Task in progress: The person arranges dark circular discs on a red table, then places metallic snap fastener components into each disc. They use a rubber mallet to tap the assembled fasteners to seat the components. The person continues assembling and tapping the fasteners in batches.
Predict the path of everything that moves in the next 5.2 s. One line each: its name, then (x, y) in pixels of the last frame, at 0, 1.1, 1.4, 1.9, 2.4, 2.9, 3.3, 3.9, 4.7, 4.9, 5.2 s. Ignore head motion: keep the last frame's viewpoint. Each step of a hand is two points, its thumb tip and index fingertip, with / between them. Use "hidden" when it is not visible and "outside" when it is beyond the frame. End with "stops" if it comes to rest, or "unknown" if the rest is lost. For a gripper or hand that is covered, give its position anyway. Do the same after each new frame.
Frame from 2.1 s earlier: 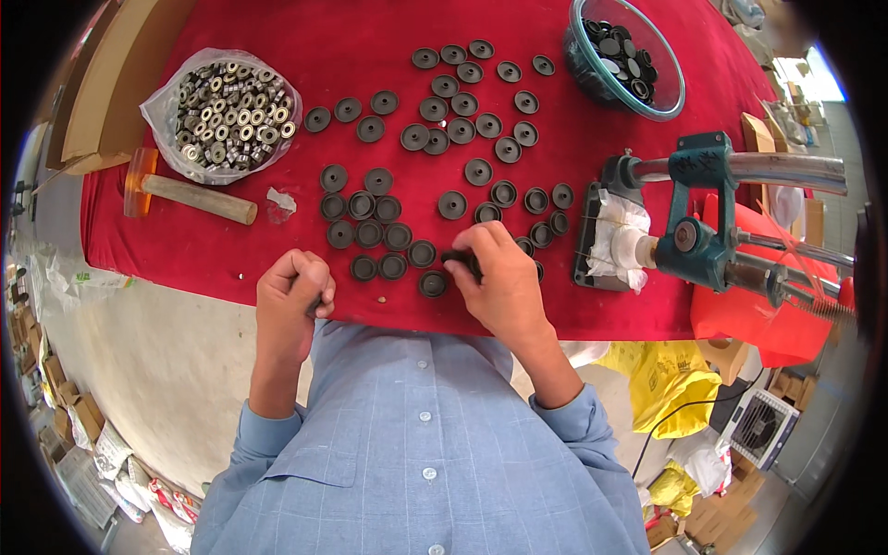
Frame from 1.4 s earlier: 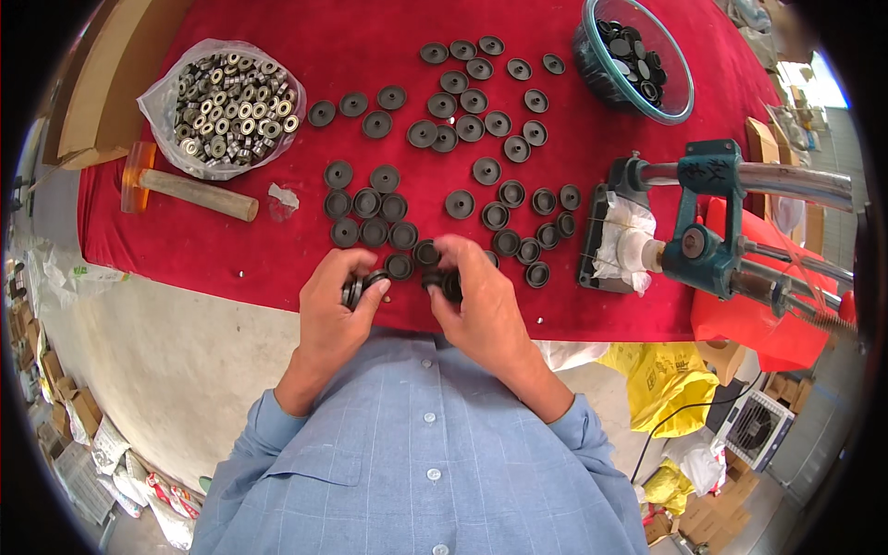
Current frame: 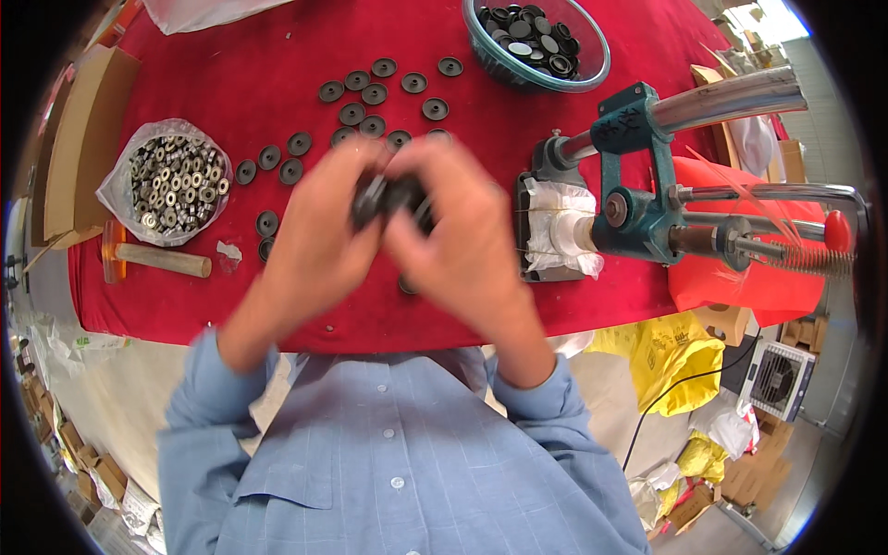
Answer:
stack of black discs: hidden (428, 204) (450, 197) (457, 202) (381, 223) (402, 246) (423, 264) (404, 81) hidden hidden hidden
stack of black discs: hidden hidden hidden (466, 239) (479, 240) (483, 280) (454, 265) (529, 144) hidden hidden hidden
stack of black discs: hidden hidden hidden hidden hidden hidden hidden hidden (310, 238) (317, 238) (332, 261)
left hand: (379, 208)/(391, 163) (423, 210)/(425, 192) (449, 206)/(457, 182) (460, 207)/(457, 185) (409, 234)/(412, 216) (418, 258)/(421, 230) (428, 270)/(427, 244) (432, 49)/(443, 49) (259, 249)/(251, 238) (275, 255)/(259, 237) (290, 256)/(273, 238)
right hand: (397, 209)/(401, 168) (485, 220)/(500, 204) (493, 237)/(501, 207) (485, 259)/(475, 220) (470, 257)/(480, 224) (462, 283)/(477, 266) (449, 278)/(455, 250) (493, 132)/(518, 122) (332, 245)/(343, 227) (320, 245)/(330, 223) (332, 269)/(333, 236)

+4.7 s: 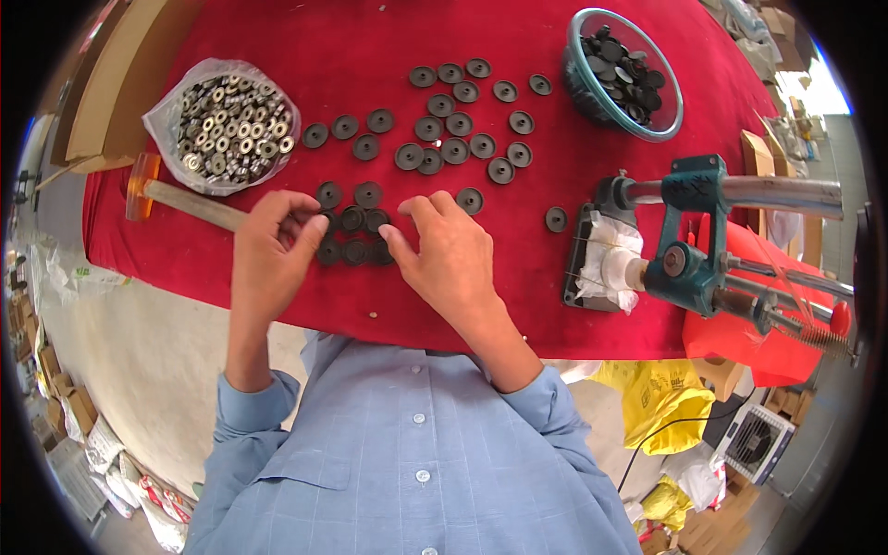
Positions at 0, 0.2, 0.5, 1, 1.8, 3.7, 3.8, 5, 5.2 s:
stack of black discs: (325, 221) (326, 221) (331, 227) (353, 230) (348, 244) hidden hidden hidden hidden
stack of black discs: (375, 219) (381, 221) (397, 248) (377, 275) (383, 281) hidden hidden hidden hidden
group of dark discs: (457, 128) (457, 128) (457, 128) (457, 128) (457, 128) (437, 163) (434, 163) stops
dark round disc: (473, 289) (473, 289) (473, 289) (473, 289) (473, 289) (473, 289) (473, 289) (483, 232) (480, 235)
dark round disc: hidden hidden hidden hidden hidden (330, 261) (330, 261) (385, 204) (372, 228)
left hand: (319, 218)/(312, 204) (330, 227)/(316, 205) (344, 232)/(330, 210) (361, 236)/(356, 209) (366, 248)/(351, 227) (406, 163)/(399, 102) (403, 162)/(397, 102) (387, 211)/(387, 187) (358, 247)/(370, 213)
right hand: (395, 231)/(411, 216) (379, 228)/(397, 209) (391, 256)/(400, 223) (376, 291)/(373, 253) (385, 290)/(387, 274) (489, 165)/(516, 130) (485, 160)/(511, 124) (478, 238)/(487, 215) (463, 232)/(469, 209)

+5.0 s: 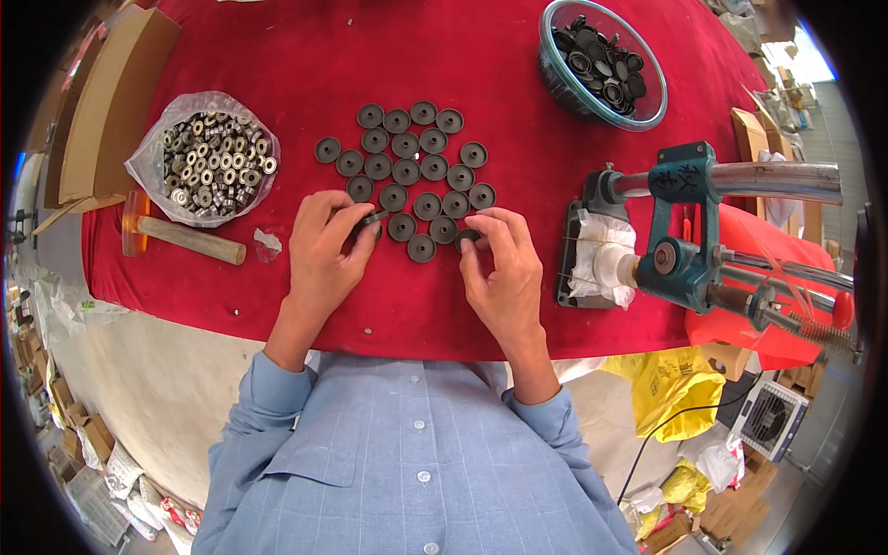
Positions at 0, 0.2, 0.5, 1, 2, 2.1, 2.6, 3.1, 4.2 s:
group of dark discs: (409, 175) (409, 175) (409, 175) (409, 175) (417, 203) (419, 206) (414, 203) (408, 207) (408, 207)
dark round disc: (369, 221) (358, 246) (389, 275) (396, 282) (393, 268) (393, 268) hidden hidden hidden
left hand: (372, 228)/(369, 205) (347, 265)/(354, 232) (389, 292)/(384, 257) (392, 298)/(396, 262) (386, 167)/(384, 117) (393, 173)/(394, 123) (401, 261)/(376, 177) (256, 156)/(222, 125) (286, 146)/(274, 140)
right hand: (464, 246)/(471, 222) (449, 241)/(451, 219) (469, 258)/(485, 223) (460, 274)/(481, 233) (446, 140)/(438, 110) (434, 148)/(425, 119) (434, 242)/(477, 184) (507, 231)/(525, 194) (494, 231)/(489, 216)

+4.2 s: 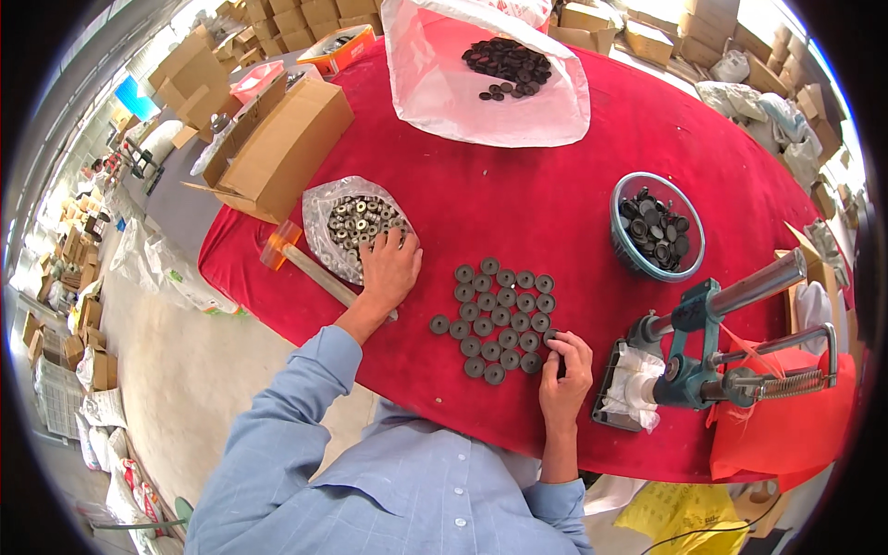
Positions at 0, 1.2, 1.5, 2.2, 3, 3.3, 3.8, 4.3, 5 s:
handful of metal rings: (384, 236) (408, 257) (424, 258) (481, 292) (505, 299) (514, 301) stops
handful of metal rings: hidden hidden hidden (409, 277) (409, 277) (409, 277) (404, 292) (401, 294) (503, 331)
left hand: (418, 252)/(411, 244) (419, 246)/(410, 244) (425, 229)/(437, 247) (466, 263)/(489, 259) (405, 307)/(399, 293) (407, 309)/(384, 276) (405, 306)/(387, 278) (405, 312)/(393, 283) (496, 348)/(499, 310)
right hand: (554, 356)/(553, 344) (558, 359)/(554, 347) (533, 341)/(536, 318) (491, 316)/(502, 298) (475, 309)/(481, 279) (432, 290)/(427, 257) (420, 299)/(404, 273) (414, 297)/(403, 277) (507, 334)/(507, 310)

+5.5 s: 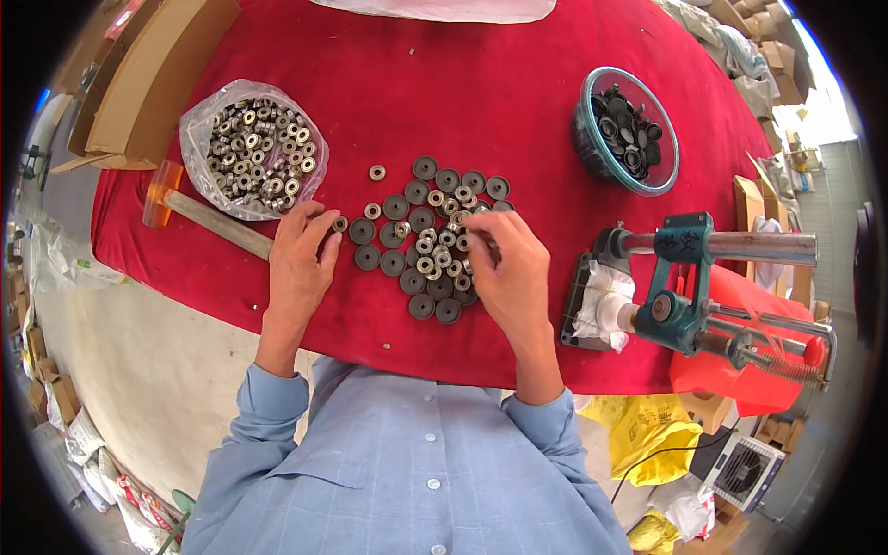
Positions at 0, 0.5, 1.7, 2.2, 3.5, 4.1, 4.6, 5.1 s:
silver metal ring: (340, 223) (335, 222) (382, 294) (416, 303) (422, 308) stops
silver metal ring: hidden hidden hidden hidden hidden (389, 278) (408, 276) (411, 282)
left hand: (333, 236)/(335, 211) (334, 232)/(330, 210) (369, 290)/(383, 287) (410, 311)/(420, 295) (398, 327)/(406, 305) (387, 286)/(392, 261) (399, 289)/(414, 278) (390, 307)/(412, 285)
right hand: (473, 239)/(470, 225) (373, 212)/(363, 197) (494, 320)/(491, 292) (490, 323)/(499, 287) (445, 329)/(444, 311) (470, 327)/(477, 301) (472, 285)/(484, 267) (474, 284)/(479, 276)

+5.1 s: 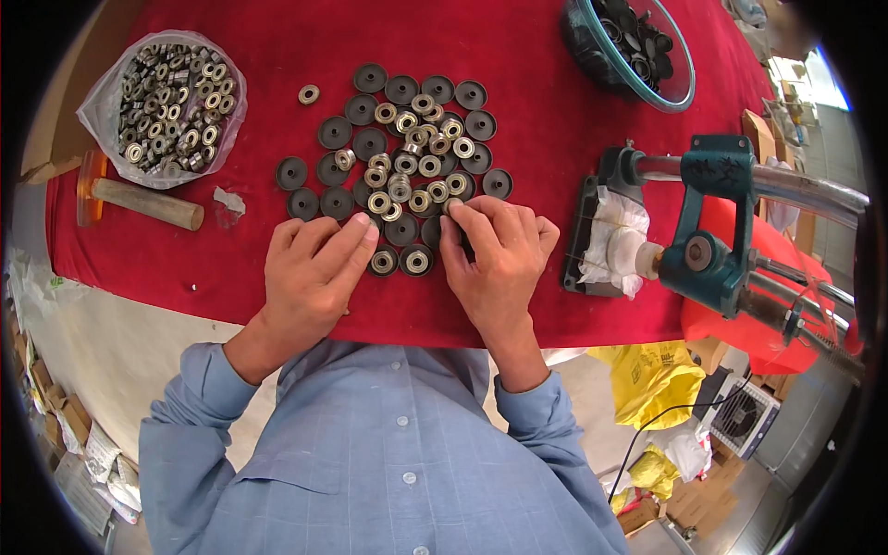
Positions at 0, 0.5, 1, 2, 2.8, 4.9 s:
silver metal ring: (452, 207) (453, 209) (457, 216) (435, 234) stops
silver metal ring: (379, 203) (379, 203) (378, 201) (377, 205) (322, 211) hidden
left hand: (348, 260)/(370, 231) (360, 253)/(374, 229) (379, 216)/(377, 191) (370, 217)/(372, 196) (315, 227)/(320, 197) (372, 206)/(374, 171)
right hand: (450, 221)/(456, 210) (446, 214)/(462, 201) (456, 228)/(460, 204) (438, 258)/(435, 238) (441, 275)/(432, 240) (406, 279)/(399, 244)

